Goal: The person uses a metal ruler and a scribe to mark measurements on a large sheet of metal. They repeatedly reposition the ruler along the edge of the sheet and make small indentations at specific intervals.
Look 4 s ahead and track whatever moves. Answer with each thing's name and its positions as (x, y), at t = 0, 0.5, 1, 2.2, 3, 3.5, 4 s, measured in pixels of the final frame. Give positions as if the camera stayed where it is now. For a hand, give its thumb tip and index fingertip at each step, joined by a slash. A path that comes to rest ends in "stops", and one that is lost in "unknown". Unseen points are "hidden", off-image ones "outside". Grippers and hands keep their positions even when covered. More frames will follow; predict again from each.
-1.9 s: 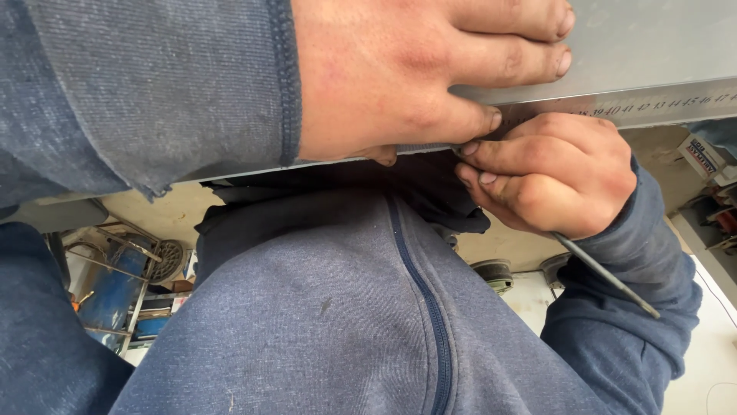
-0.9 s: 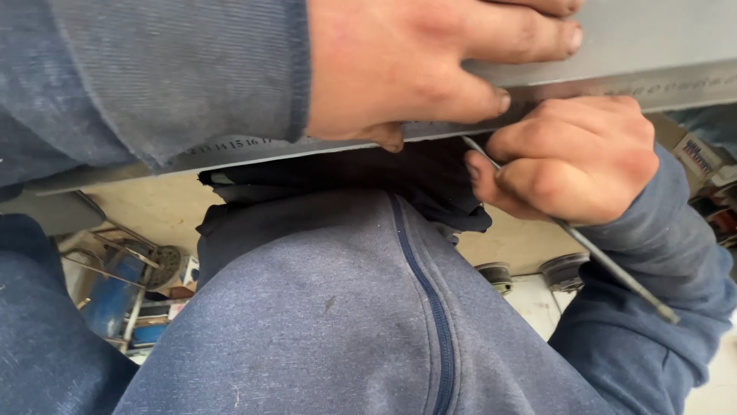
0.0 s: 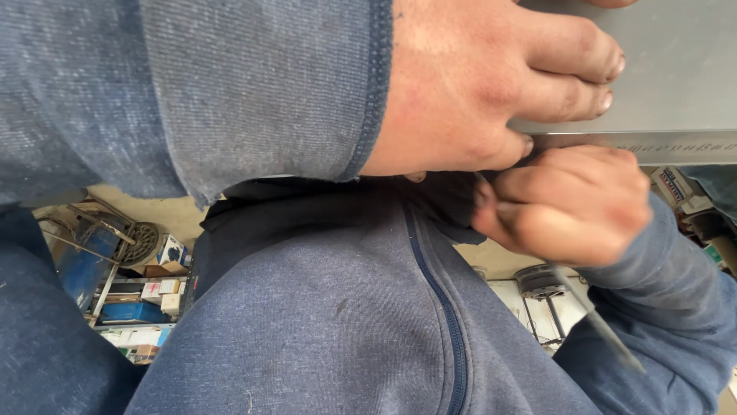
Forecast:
thin pointed metal scribe: (567, 280) (714, 269) (692, 73) outside (719, 247) (700, 233) (711, 229)
left hand: (483, 150)/(507, 123) (409, 168)/(529, 147) (436, 132)/(572, 104) (451, 157)/(534, 141) (528, 112)/(577, 104) (451, 156)/(593, 123) (482, 127)/(588, 117)
right hand: (475, 182)/(521, 212) (613, 223)/(674, 193) (652, 11)/outside (712, 154)/(664, 123) (596, 186)/(595, 151) (572, 175)/(582, 150) (581, 168)/(585, 144)

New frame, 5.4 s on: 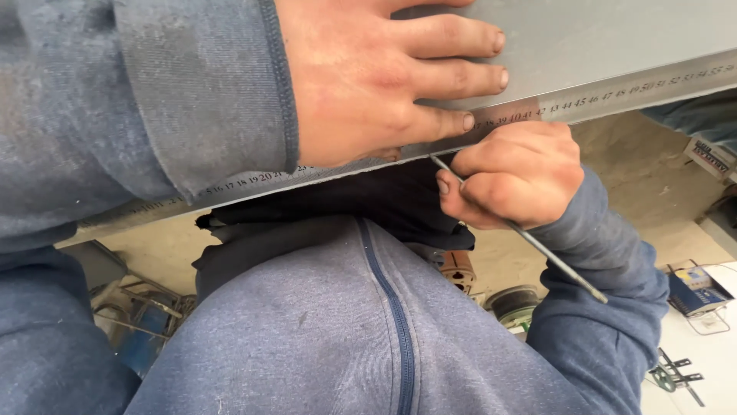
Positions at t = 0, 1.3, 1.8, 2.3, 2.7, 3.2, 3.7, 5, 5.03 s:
thin pointed metal scribe: (518, 228) (501, 231) (539, 235) (520, 233) (519, 240) (568, 187) (448, 102) (592, 221) (585, 232)
left hand: (406, 138)/(464, 110) (418, 138)/(479, 111) (423, 140)/(461, 117) (423, 145)/(471, 118) (423, 137)/(465, 114) (384, 160)/(467, 132) (407, 170)/(486, 144) (395, 150)/(459, 124) (399, 148)/(459, 122)
right hand: (436, 167)/(479, 185) (431, 170)/(473, 190) (442, 181)/(486, 194) (438, 170)/(481, 191) (441, 174)/(483, 194) (469, 169)/(525, 112) (355, 101)/(384, 35) (501, 172)/(524, 159) (498, 179)/(522, 172)

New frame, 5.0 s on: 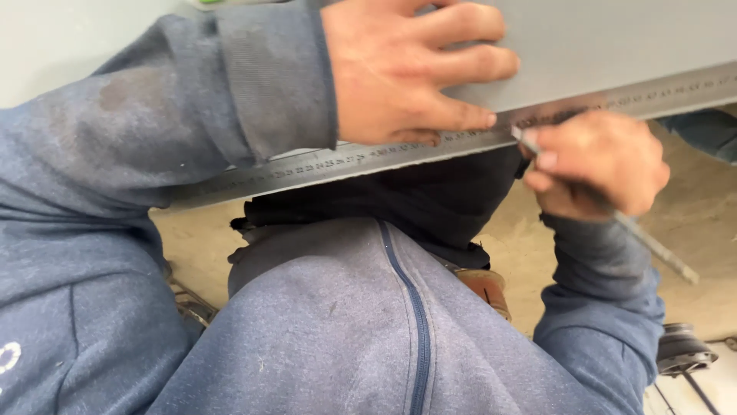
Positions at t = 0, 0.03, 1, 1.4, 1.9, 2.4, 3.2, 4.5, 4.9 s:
thin pointed metal scribe: (606, 206) (599, 218) (540, 227) (525, 224) (521, 223) (525, 229) (520, 224) (524, 227) (533, 221)
left hand: (424, 141)/(481, 116) (427, 140)/(482, 114) (441, 139)/(484, 120) (446, 129)/(487, 113) (419, 152)/(489, 117) (437, 154)/(469, 128) (438, 145)/(475, 116) (440, 149)/(484, 121) (432, 152)/(480, 121)
right hand: (520, 163)/(541, 152) (517, 169)/(540, 164) (473, 173)/(508, 192) (460, 171)/(505, 192) (460, 167)/(503, 189) (462, 173)/(501, 192) (458, 166)/(495, 186) (458, 167)/(504, 187) (458, 166)/(502, 186)

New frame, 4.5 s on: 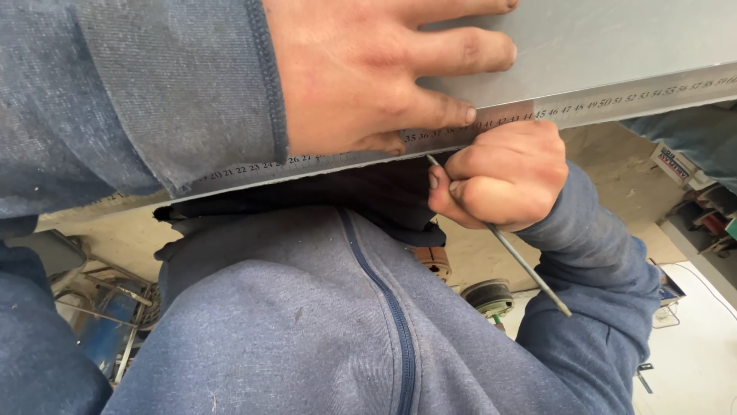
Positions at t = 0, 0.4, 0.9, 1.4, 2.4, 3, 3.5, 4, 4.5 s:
thin pointed metal scribe: (499, 235) (509, 230) (502, 236) (505, 231) (447, 203) (471, 223) (592, 237) (553, 224) (534, 242)
left hand: (409, 148)/(460, 117) (399, 151)/(456, 117) (410, 156)/(455, 120) (407, 149)/(454, 115) (425, 144)/(473, 117) (424, 136)/(477, 103) (348, 153)/(433, 123) (383, 136)/(401, 105) (382, 121)/(393, 103)
right hand: (428, 165)/(478, 190) (428, 166)/(476, 189) (427, 166)/(475, 192) (427, 164)/(473, 189) (334, 230)/(383, 137) (381, 202)/(431, 52) (483, 201)/(487, 150) (456, 159)/(503, 172) (450, 169)/(497, 190)

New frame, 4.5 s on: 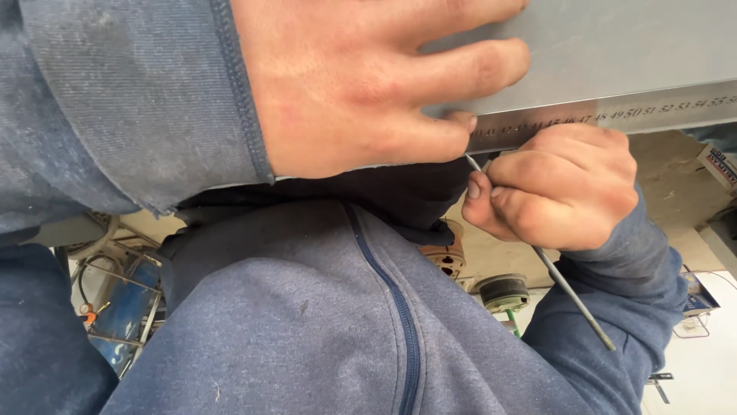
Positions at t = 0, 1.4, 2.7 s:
thin pointed metal scribe: (540, 251) (536, 264) (678, 236)
left hand: (396, 119)/(407, 103) (393, 126)/(409, 106) (357, 176)/(451, 115)
right hand: (462, 170)/(507, 196) (457, 173)/(513, 207) (562, 161)/(605, 173)

